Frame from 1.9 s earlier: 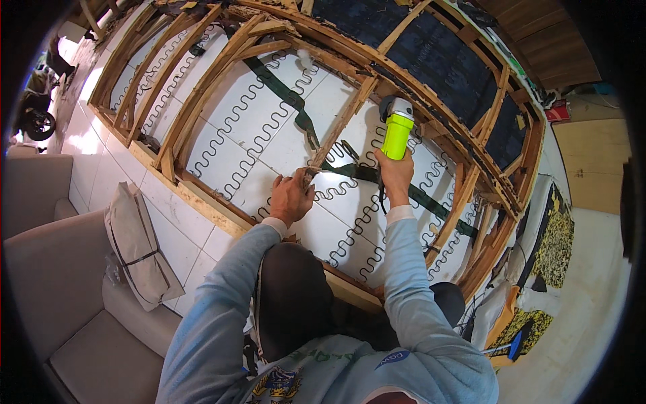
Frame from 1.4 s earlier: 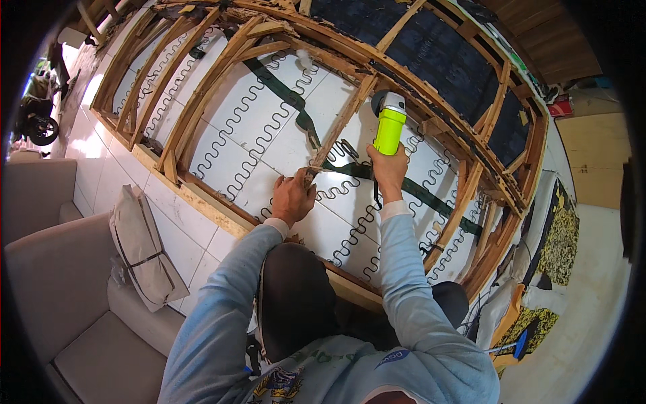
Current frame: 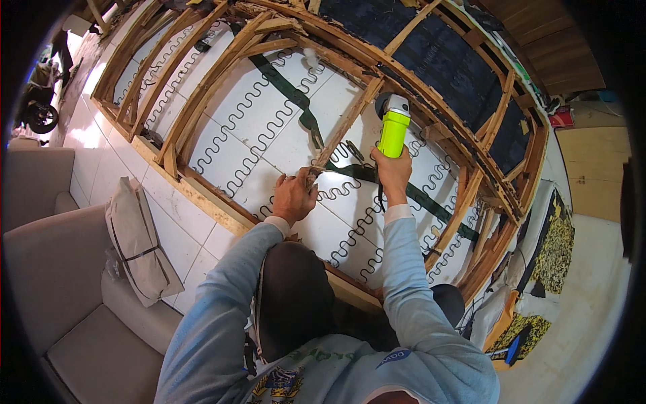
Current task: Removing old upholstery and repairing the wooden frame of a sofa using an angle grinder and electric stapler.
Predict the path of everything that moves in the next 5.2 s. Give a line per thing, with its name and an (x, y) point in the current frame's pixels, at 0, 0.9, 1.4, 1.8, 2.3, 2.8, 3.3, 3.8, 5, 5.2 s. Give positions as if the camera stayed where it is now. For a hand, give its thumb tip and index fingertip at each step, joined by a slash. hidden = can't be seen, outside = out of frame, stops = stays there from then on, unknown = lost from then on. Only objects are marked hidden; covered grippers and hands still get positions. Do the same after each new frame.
lime-green angle grinder: (394, 129) (399, 131) (402, 133) (404, 134) (400, 133) (402, 134) (407, 132) (402, 132) (395, 130) (395, 130)
right hand: (374, 149)/(390, 145) (386, 155)/(400, 146) (388, 157)/(403, 148) (389, 157)/(404, 150) (385, 156)/(402, 148) (385, 154)/(399, 148) (388, 153)/(403, 147) (382, 153)/(397, 146) stops

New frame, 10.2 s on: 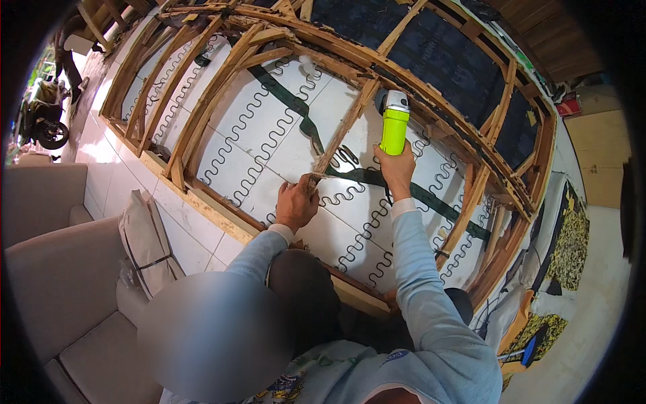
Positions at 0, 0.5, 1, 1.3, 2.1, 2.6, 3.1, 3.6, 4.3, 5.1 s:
lime-green angle grinder: (395, 127) (395, 127) (401, 129) (402, 129) (495, 244) (497, 237) (499, 226) (497, 223) (497, 218) (496, 216)
left hand: (315, 192)/(311, 176) (315, 193)/(310, 176) (317, 192)/(313, 175) (316, 192)/(312, 177) (312, 190)/(308, 175) (301, 180)/(294, 165) (300, 179)/(292, 169) (300, 181)/(292, 170) (290, 168)/(282, 151) (289, 170)/(282, 152)
right hand: (376, 147)/(394, 139) (379, 148)/(397, 138) (385, 149)/(401, 138) (390, 153)/(407, 140) (469, 257)/(481, 252) (479, 243)/(485, 242) (482, 228)/(487, 229) (481, 224)/(483, 227) (482, 219)/(482, 222) (480, 219)/(480, 222)

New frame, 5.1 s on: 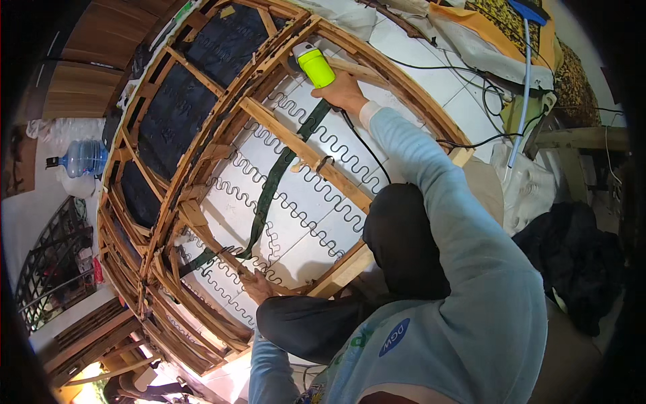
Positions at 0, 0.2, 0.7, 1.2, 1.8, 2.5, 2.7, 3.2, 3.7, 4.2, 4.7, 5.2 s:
lime-green angle grinder: (315, 68) (306, 79) (306, 83) (306, 80) (318, 73) (321, 71) (331, 64) (323, 68) (320, 68) (323, 67) stops
right hand: (313, 94)/(325, 85) (309, 105)/(321, 89) (312, 109)/(322, 93) (313, 106)/(322, 87) (323, 102)/(326, 79) (329, 97)/(331, 76) (335, 91)/(340, 74) (329, 95)/(335, 78) (327, 95)/(333, 76) (329, 93)/(335, 75) stops

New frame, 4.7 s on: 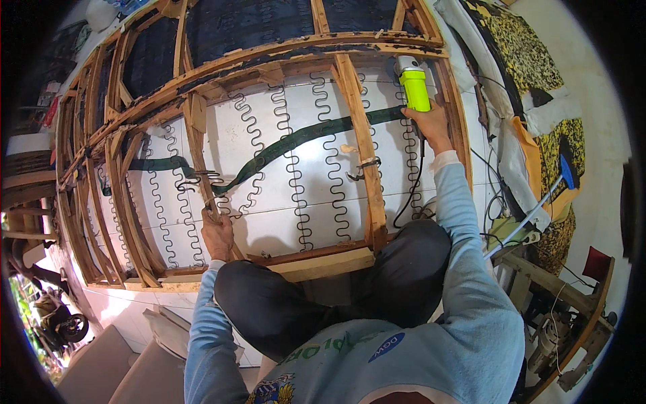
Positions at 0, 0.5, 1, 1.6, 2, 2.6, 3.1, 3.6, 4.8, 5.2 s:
lime-green angle grinder: (415, 87) (417, 88) (420, 89) (424, 89) (423, 87) (422, 86) (421, 86) (421, 85) (433, 90) (425, 87)
right hand: (404, 111)/(416, 101) (406, 111)/(418, 99) (408, 111)/(420, 103) (411, 110)/(422, 106) (410, 109)/(421, 104) (409, 107)/(420, 104) (408, 106)/(418, 102) (407, 106)/(419, 102) (418, 110)/(428, 104) (414, 108)/(426, 103)

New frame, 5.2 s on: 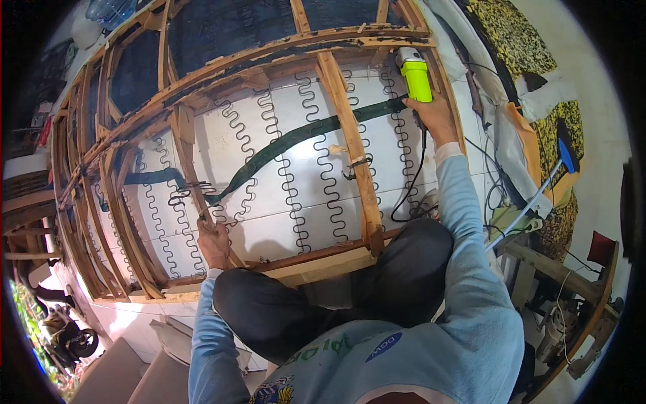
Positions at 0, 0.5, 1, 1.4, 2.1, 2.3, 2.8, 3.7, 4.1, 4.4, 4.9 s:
lime-green angle grinder: (416, 79) (414, 78) (423, 77) (419, 76) (411, 75) (422, 73) (408, 75) (482, 88) (454, 62) (499, 97) (491, 50)
left hand: (219, 221)/(207, 219) (220, 220)/(209, 218) (219, 220)/(208, 217) (219, 220)/(207, 217) (220, 220)/(210, 221) (220, 221)/(209, 219) (219, 221)/(208, 219) (228, 216)/(213, 210) (239, 214)/(217, 202) (158, 225)/(139, 224) (148, 245)/(141, 250)
right hand: (406, 101)/(418, 94) (401, 100)/(413, 93) (407, 97)/(416, 94) (406, 96)/(416, 93) (397, 96)/(410, 90) (401, 93)/(411, 89) (392, 94)/(406, 91) (476, 89)/(463, 91) (457, 64)/(433, 55) (494, 99)/(468, 79) (492, 61)/(447, 40)

